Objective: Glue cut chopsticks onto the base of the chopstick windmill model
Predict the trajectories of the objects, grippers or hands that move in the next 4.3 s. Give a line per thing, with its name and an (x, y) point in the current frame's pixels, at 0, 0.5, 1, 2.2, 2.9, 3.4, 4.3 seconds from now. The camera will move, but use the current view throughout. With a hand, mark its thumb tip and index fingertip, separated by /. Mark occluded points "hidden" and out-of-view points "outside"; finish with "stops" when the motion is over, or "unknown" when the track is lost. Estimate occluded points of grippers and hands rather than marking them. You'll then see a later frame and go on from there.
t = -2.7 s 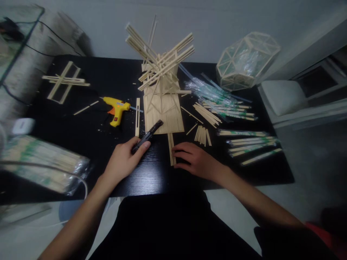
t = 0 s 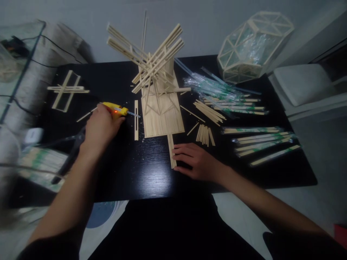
yellow hot glue gun: (115, 110) (113, 111) (104, 119) (149, 137) stops
left hand: (124, 118)/(108, 111) (117, 119)/(108, 116) (109, 125)/(99, 119) (151, 143)/(144, 151) (151, 143)/(139, 154) (151, 145)/(144, 152) (153, 144)/(150, 145)

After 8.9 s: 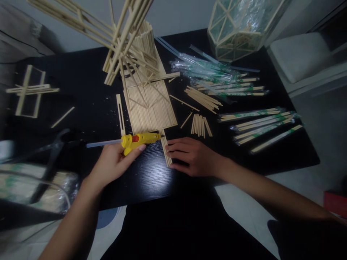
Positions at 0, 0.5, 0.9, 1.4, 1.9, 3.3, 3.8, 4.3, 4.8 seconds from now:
yellow hot glue gun: (136, 138) (135, 139) (137, 141) (136, 140) (138, 138) (98, 122) (95, 126) stops

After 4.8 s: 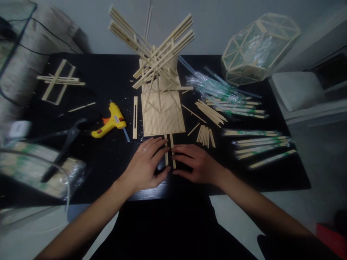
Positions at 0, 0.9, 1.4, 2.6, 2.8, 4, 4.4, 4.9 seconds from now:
left hand: (168, 165)/(171, 148) (175, 171)/(174, 144) (174, 169)/(175, 144) stops
right hand: (174, 172)/(170, 160) (176, 171)/(171, 147) stops

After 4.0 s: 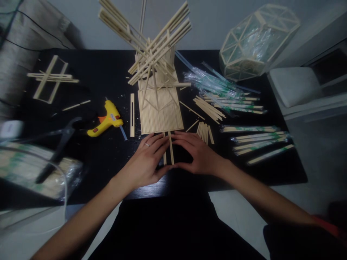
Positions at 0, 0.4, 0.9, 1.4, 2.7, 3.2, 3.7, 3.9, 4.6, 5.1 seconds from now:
cut chopstick piece: (171, 148) (171, 148) (172, 148) (171, 148) (173, 148) (172, 148) (165, 151) stops
left hand: (173, 166)/(174, 143) (173, 166)/(174, 143) (173, 166)/(175, 142) (172, 168)/(171, 139) (169, 167)/(171, 141) (169, 166)/(170, 141) (164, 162)/(161, 138) (159, 155)/(159, 143) (156, 152)/(156, 144) (156, 151)/(156, 145)
right hand: (172, 166)/(169, 145) (172, 166)/(169, 144) (172, 166)/(169, 145) (173, 166)/(169, 144) (173, 166)/(167, 142) (172, 166)/(168, 143) (188, 135)/(187, 126) (205, 112)/(202, 109) (207, 110)/(205, 110) (207, 113)/(205, 112)

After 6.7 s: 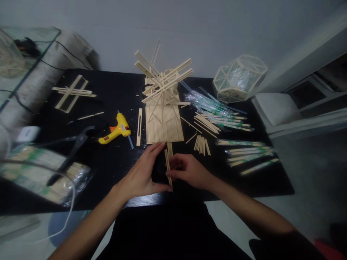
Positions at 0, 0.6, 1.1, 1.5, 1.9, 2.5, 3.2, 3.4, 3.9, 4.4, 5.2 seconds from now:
cut chopstick piece: (169, 170) (169, 169) (168, 168) (168, 168) (167, 168) (180, 161) (176, 158) stops
left hand: (170, 189)/(165, 143) (169, 187)/(167, 145) (168, 187)/(168, 145) (167, 188)/(168, 145) (167, 187)/(167, 144) (168, 180)/(169, 147) (167, 174)/(173, 156) (169, 178)/(176, 159) (172, 176)/(178, 159) (172, 175)/(177, 156) (172, 175)/(177, 157)
right hand: (164, 177)/(167, 167) (164, 174)/(167, 164) (164, 174)/(167, 164) (163, 174)/(167, 164) (163, 173)/(165, 163) (175, 162)/(178, 152) (175, 158)/(176, 154) (178, 166)/(175, 157) (176, 175)/(170, 157) stops

